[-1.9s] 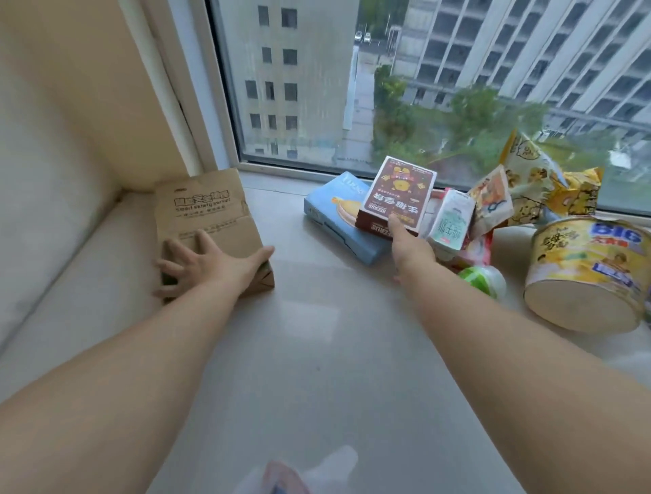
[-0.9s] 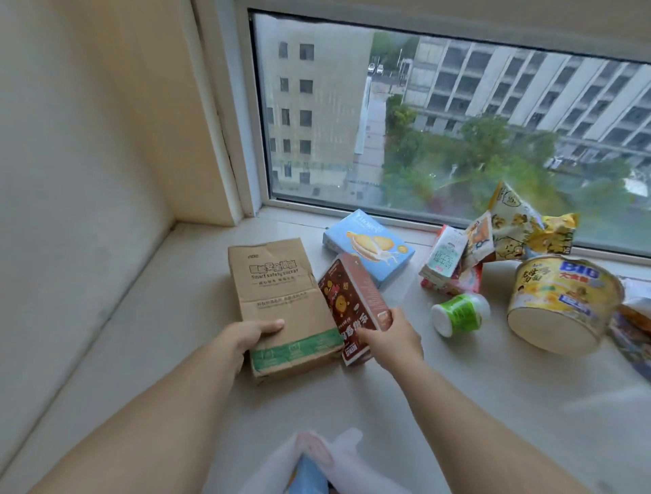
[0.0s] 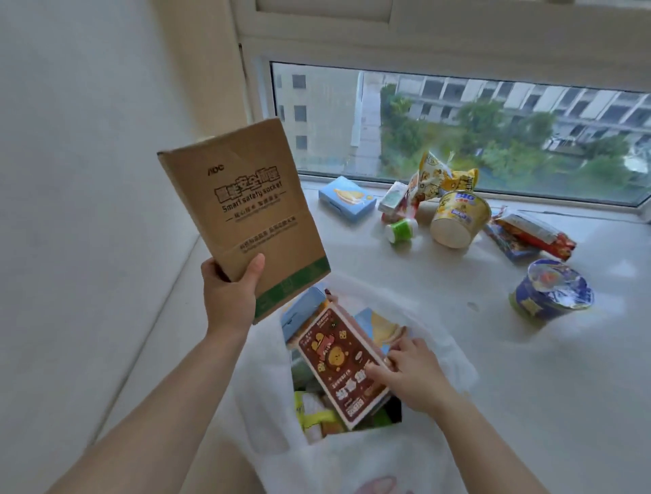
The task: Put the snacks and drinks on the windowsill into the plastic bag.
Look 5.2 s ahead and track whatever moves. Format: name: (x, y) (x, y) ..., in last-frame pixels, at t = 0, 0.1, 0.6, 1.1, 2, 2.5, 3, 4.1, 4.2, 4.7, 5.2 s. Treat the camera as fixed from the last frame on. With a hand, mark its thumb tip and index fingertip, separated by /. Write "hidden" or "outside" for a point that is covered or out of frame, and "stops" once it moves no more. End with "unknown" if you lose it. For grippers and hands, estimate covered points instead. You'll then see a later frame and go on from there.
cardboard box with green stripe: (254, 219) (261, 227) (398, 316) (397, 374) (420, 347) (398, 341) (400, 353) stops
dark brown biscuit box: (341, 364) (336, 363) (328, 343) stops
small green and white bottle: (401, 231) (401, 231) (401, 231) (401, 231) (401, 231) (401, 231) (401, 231) (409, 228) (409, 227) (417, 231) (411, 247)
small drink carton and snack packet: (399, 196) (399, 196) (399, 196) (399, 196) (399, 196) (399, 196) (399, 196) (401, 186) (397, 186) (384, 193) (373, 210)
white plastic bag: (346, 402) (346, 402) (344, 401) (350, 385) (332, 371) (334, 380) (344, 373) stops
left hand: (260, 253)/(236, 254) (266, 260)/(242, 261) (349, 327)/(346, 294) (370, 346)/(386, 355) (412, 324)/(402, 297) (405, 307)/(397, 289) (382, 227)/(371, 210) (407, 188)/(394, 187) (400, 190)/(387, 193) (387, 199)/(370, 201) (376, 214)/(367, 221)
right hand: (363, 360)/(372, 362) (355, 364)/(370, 362) (492, 368)/(484, 375) (501, 334)/(489, 348) (474, 326)/(469, 347) (435, 304)/(437, 304) (424, 234)/(423, 238) (403, 231)/(420, 221) (403, 230)/(417, 221) (407, 229)/(424, 233) (401, 247)/(417, 246)

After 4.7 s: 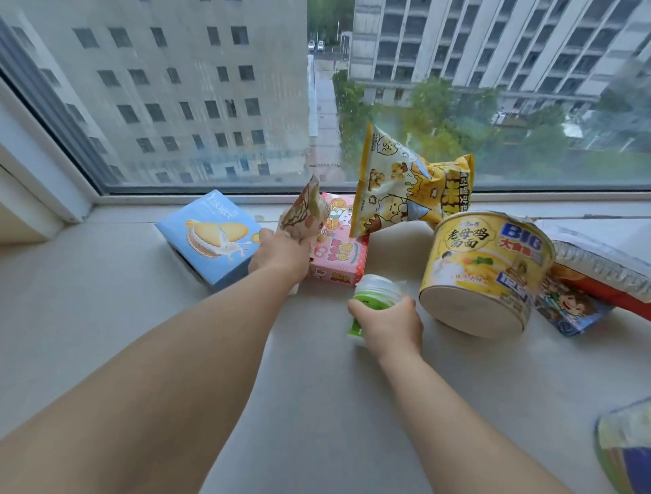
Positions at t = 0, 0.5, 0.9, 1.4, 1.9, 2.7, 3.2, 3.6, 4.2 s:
small green and white bottle: (372, 303) (363, 353) (369, 456) hidden hidden hidden hidden hidden hidden
small drink carton and snack packet: (301, 219) (280, 259) (101, 351) hidden hidden hidden hidden hidden hidden
left hand: (306, 233)/(276, 237) (283, 273)/(271, 283) (173, 374)/(157, 361) unknown
right hand: (352, 300)/(388, 297) (340, 355)/(377, 335) (283, 469)/(361, 394) unknown

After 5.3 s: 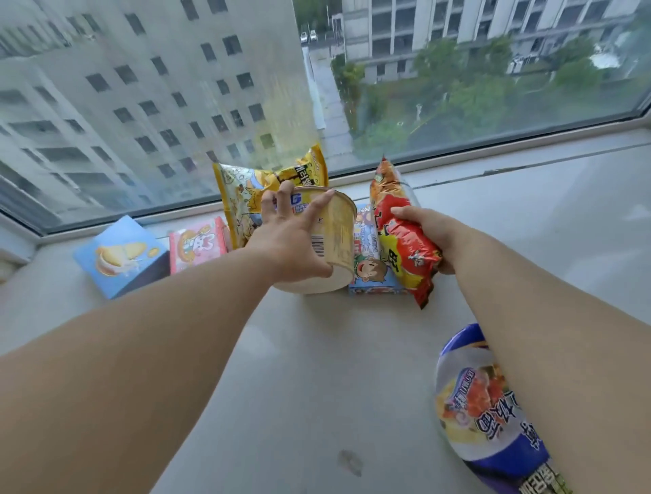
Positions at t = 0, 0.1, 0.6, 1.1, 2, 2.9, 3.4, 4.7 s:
yellow instant noodle cup: (320, 240) (317, 239) (300, 294) outside outside outside stops
red snack bag and flat blue box: (400, 234) (386, 236) (379, 280) hidden hidden hidden hidden hidden
left hand: (331, 265)/(330, 185) (327, 265)/(328, 186) (294, 333)/(293, 232) unknown
right hand: (385, 214)/(387, 234) (373, 217)/(376, 235) (353, 271)/(378, 272) unknown

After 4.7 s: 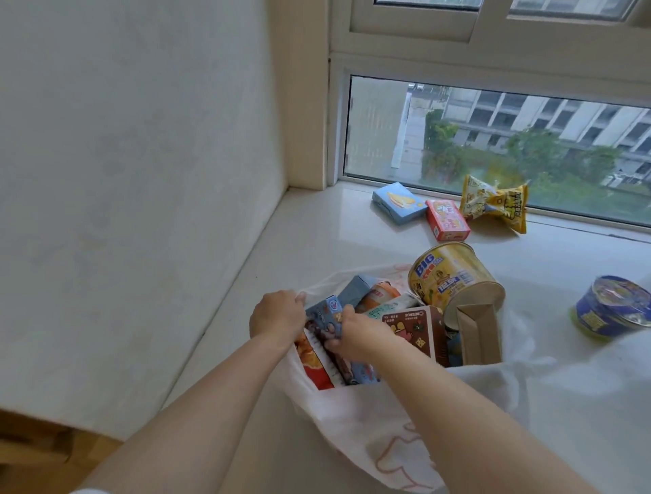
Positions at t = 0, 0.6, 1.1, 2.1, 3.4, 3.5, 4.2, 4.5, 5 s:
light blue sandwich biscuit box: (399, 202) (399, 202) (399, 202) (410, 216) (396, 254) (406, 272) (370, 299) (368, 302) (356, 278)
pink cartoon biscuit box: (447, 220) (447, 220) (447, 220) (448, 223) (472, 227) (480, 235) (460, 253) (445, 255) (388, 266)
left hand: (297, 286)/(293, 305) (431, 217)/(423, 206) (408, 215)/(399, 217) (408, 220)/(395, 218) (386, 265)/(369, 224) (391, 287)/(398, 245) (369, 284)/(359, 257) (362, 278)/(351, 271) (323, 268)/(307, 269)
right hand: (328, 335)/(345, 318) (480, 238)/(461, 235) (469, 222)/(466, 226) (437, 244)/(447, 224) (456, 260)/(479, 221) (460, 258)/(492, 229) (445, 276)/(476, 244) (432, 281)/(457, 246) (386, 312)/(400, 248)

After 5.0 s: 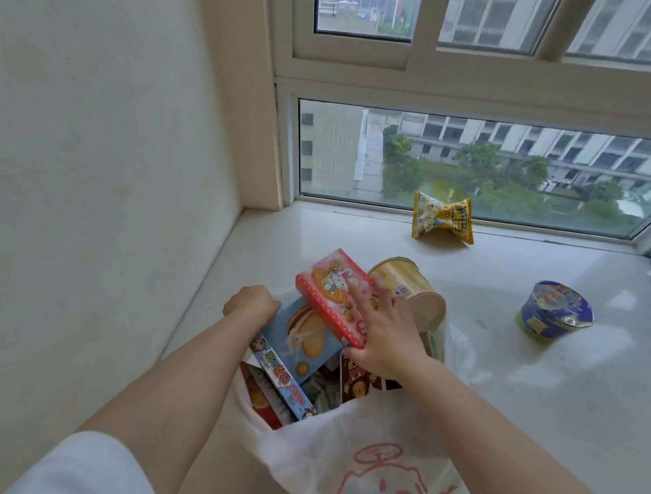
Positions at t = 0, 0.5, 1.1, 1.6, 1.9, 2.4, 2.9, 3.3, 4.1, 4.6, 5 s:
yellow instant noodle cup: (410, 291) (410, 291) (410, 291) (410, 291) (427, 275) (440, 287) (445, 311) (424, 299) stops
pink cartoon biscuit box: (338, 295) (306, 334) (324, 339) (353, 338) stops
white plastic bag: (356, 402) (347, 391) (347, 394) (357, 394) (369, 404) (373, 372) (385, 381) (369, 395) (374, 390) (374, 385) (384, 379)
left hand: (276, 299)/(259, 300) (270, 284)/(261, 301) (269, 274)/(266, 290) (324, 258)/(322, 256) (413, 258)/(397, 242) (420, 298)/(420, 267) (435, 319)/(428, 279) (299, 279)/(270, 265) (290, 298)/(280, 325) (254, 313)/(252, 320) (250, 251)/(243, 250)
right hand: (339, 344)/(350, 276) (335, 365)/(339, 343) (308, 321)/(328, 285) (381, 271)/(383, 273) (440, 309)/(470, 307) (476, 279)/(473, 293) (475, 287)/(479, 306) (456, 303)/(479, 306) (499, 305)/(503, 314) (478, 303)/(481, 302) (520, 298)/(527, 300)

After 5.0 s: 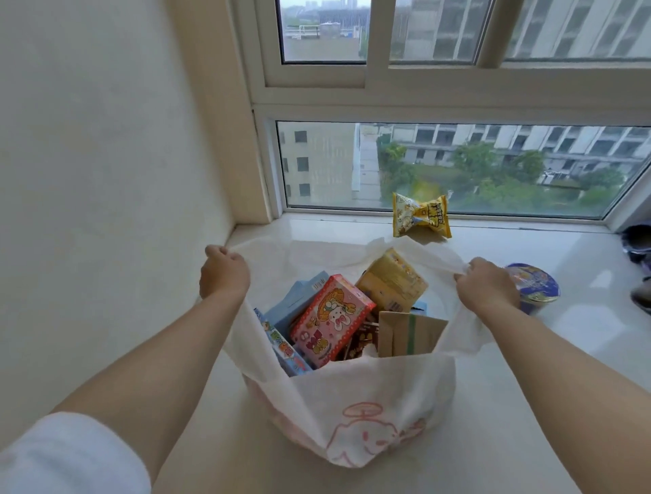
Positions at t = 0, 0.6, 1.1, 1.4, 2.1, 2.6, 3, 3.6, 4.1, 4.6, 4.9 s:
yellow popcorn bag: (421, 215) (421, 215) (421, 215) (421, 215) (423, 213) (418, 233) (418, 249) (416, 272) (419, 287) (436, 290) (462, 251)
dark blue instant noodle cup: (532, 286) (532, 286) (532, 286) (512, 282) (485, 255) (484, 256) (486, 256) (484, 256) (475, 276) (491, 299) (512, 276)
white plastic bag: (348, 351) (307, 313) stops
left hand: (227, 255)/(222, 255) (441, 215)/(433, 203) (474, 228)/(468, 219) (461, 227)/(456, 219) (426, 223)/(427, 200) (432, 224)/(422, 219) (439, 241)/(418, 220) (428, 255)/(403, 258) (428, 269)/(403, 267) (445, 262)/(437, 262) (462, 235)/(456, 236)
right hand: (463, 272)/(472, 274) (501, 265)/(509, 259) (510, 273)/(538, 255) (496, 265)/(522, 256) (473, 239)/(486, 227) (473, 239)/(486, 228) (473, 238)/(485, 228) (471, 243)/(491, 235) (468, 268)/(468, 255) (491, 287)/(503, 273) (537, 255)/(541, 256)

